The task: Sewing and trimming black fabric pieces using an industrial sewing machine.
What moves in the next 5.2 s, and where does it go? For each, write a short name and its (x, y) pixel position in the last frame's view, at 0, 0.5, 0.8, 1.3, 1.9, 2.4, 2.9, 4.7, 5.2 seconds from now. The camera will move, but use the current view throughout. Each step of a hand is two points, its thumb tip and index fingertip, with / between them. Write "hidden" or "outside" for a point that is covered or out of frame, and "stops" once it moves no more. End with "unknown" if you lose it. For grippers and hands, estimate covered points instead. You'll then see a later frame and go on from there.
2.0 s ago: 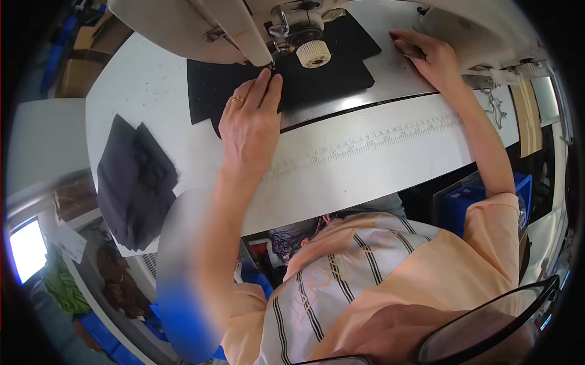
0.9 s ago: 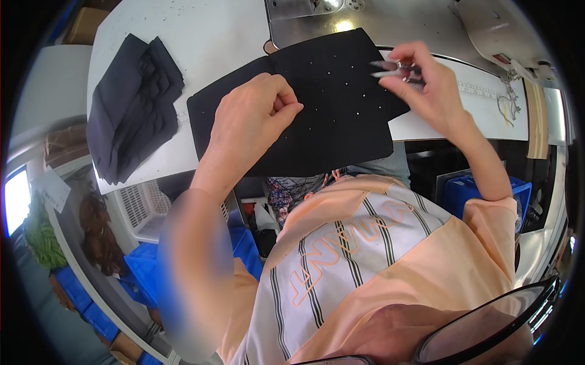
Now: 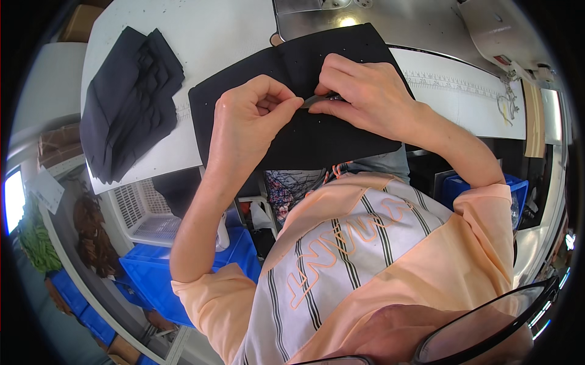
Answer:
metal thread snips: (320, 100) (415, 48) (424, 39) (435, 36) (434, 36) (430, 42) (426, 45) hidden hidden
black studded fabric piece: (300, 99) (301, 100) (301, 100) (149, 296) (203, 300) (203, 300) (203, 300) hidden hidden
black studded fabric piece: hidden hidden hidden hidden (120, 116) (127, 91) (311, 103) (326, 14) (327, 12)
left hand: (295, 101)/(290, 100) (248, 218)/(242, 211) (320, 174)/(330, 154) (156, 322)/(141, 312) (180, 256)/(171, 248) (114, 112)/(112, 105) (308, 159)/(325, 139) (312, 36)/(324, 18) (311, 38)/(324, 18)
right hand: (318, 111)/(331, 92) (399, 47)/(406, 44) (407, 39)/(411, 36) (417, 31)/(415, 23) (418, 33)/(418, 24) (414, 43)/(419, 36) (411, 46)/(417, 39) unknown

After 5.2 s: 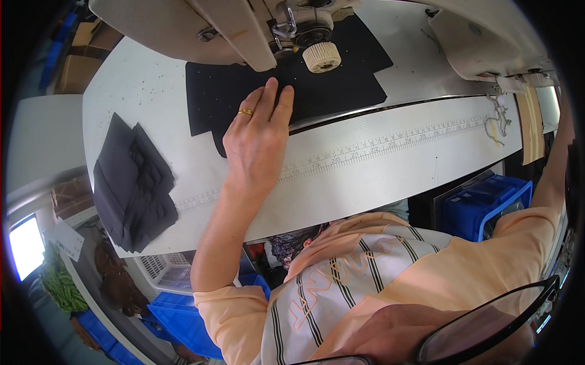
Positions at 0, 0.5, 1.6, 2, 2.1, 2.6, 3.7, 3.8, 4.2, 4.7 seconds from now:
metal thread snips: hidden hidden (418, 47) (423, 42) (425, 40) (364, 151) (295, 183) (297, 182) (322, 176) (298, 191)
black studded fabric piece: (287, 82) (286, 80) (282, 70) (281, 172) (282, 189) (281, 187) (276, 194) stops
left hand: (277, 114)/(284, 91) (284, 120)/(288, 88) (278, 107)/(281, 76) (284, 228)/(286, 202) (289, 250)/(286, 227) (259, 187)/(253, 180) (262, 194)/(263, 187) (258, 215)/(259, 205) (266, 254)/(266, 249) (279, 227)/(277, 218)

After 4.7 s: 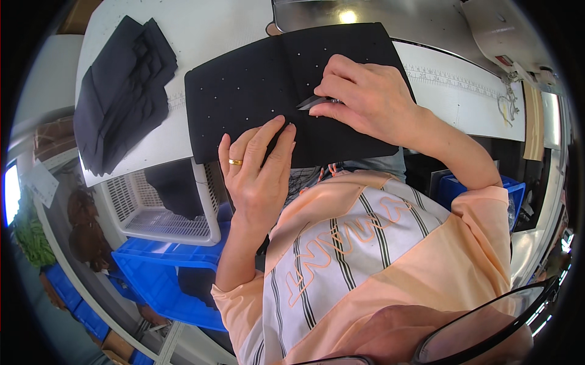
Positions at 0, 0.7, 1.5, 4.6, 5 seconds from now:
metal thread snips: (320, 101) (371, 49) (333, 16) hidden hidden
black studded fabric piece: (296, 96) (297, 96) (209, 277) hidden hidden
left hand: (285, 146)/(288, 131) (312, 166)/(314, 150) (213, 286)/(202, 275) (307, 30)/(323, 7) (296, 33)/(324, 5)
right hand: (319, 113)/(330, 94) (357, 56)/(363, 56) (337, 23)/(337, 17) unknown

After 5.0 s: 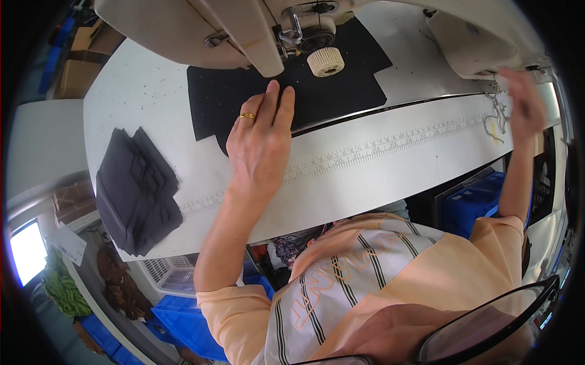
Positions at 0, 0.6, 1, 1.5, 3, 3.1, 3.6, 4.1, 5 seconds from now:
metal thread snips: hidden (437, 69) (436, 70) (433, 66) (302, 172) (302, 172) (303, 172) (419, 83) (422, 56)
black studded fabric piece: (289, 84) (285, 78) (285, 75) (284, 73) (285, 178) (285, 178) (286, 177) (286, 177) (241, 328)
left hand: (269, 123)/(286, 88) (273, 114)/(282, 83) (273, 120)/(281, 83) (273, 123)/(279, 91) (261, 183)/(262, 171) (263, 182)/(265, 167) (252, 236)/(255, 218) (300, 253)/(297, 239) (257, 326)/(247, 317)
right hand: (506, 83)/(507, 73) (426, 61)/(415, 46) (429, 64)/(416, 47) (423, 58)/(416, 47) (304, 183)/(309, 165) (304, 182)/(310, 165) (307, 175)/(315, 161) (399, 85)/(403, 75) (408, 57)/(406, 46)

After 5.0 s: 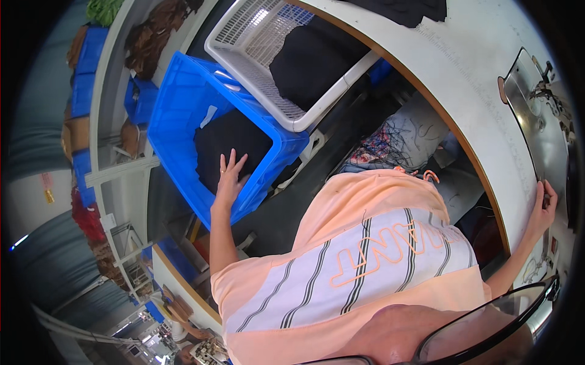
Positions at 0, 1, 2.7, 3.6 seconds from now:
black studded fabric piece: (230, 151) (273, 100) hidden hidden
black studded fabric piece: hidden (464, 68) (522, 105) (522, 103)
left hand: (238, 167)/(242, 151) (455, 109)/(466, 111) (498, 92)/(518, 101) (497, 89)/(520, 101)

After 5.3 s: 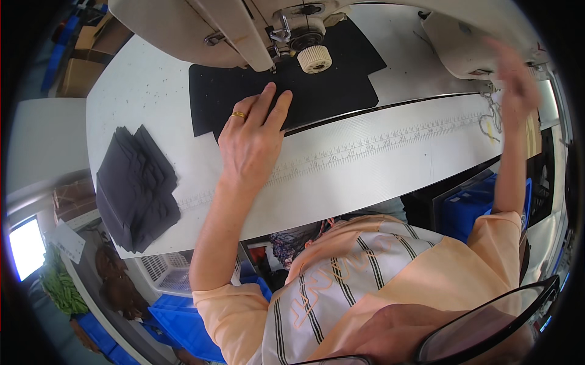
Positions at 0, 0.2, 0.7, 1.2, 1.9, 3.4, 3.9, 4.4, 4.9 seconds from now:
metal thread snips: hidden (344, 87) (338, 77) (400, 71) (397, 58) (298, 176) (395, 91) (396, 89) (352, 153)
black studded fabric piece: (285, 80) (285, 81) (282, 78) (282, 73) (280, 119) (285, 169) (285, 170) (287, 174) (285, 178)
left hand: (269, 123)/(282, 92) (272, 122)/(284, 94) (272, 119)/(282, 88) (273, 117)/(281, 86) (273, 177)/(280, 147) (274, 180)/(271, 167) (255, 273)/(255, 264) (288, 225)/(303, 208) (283, 236)/(289, 213)

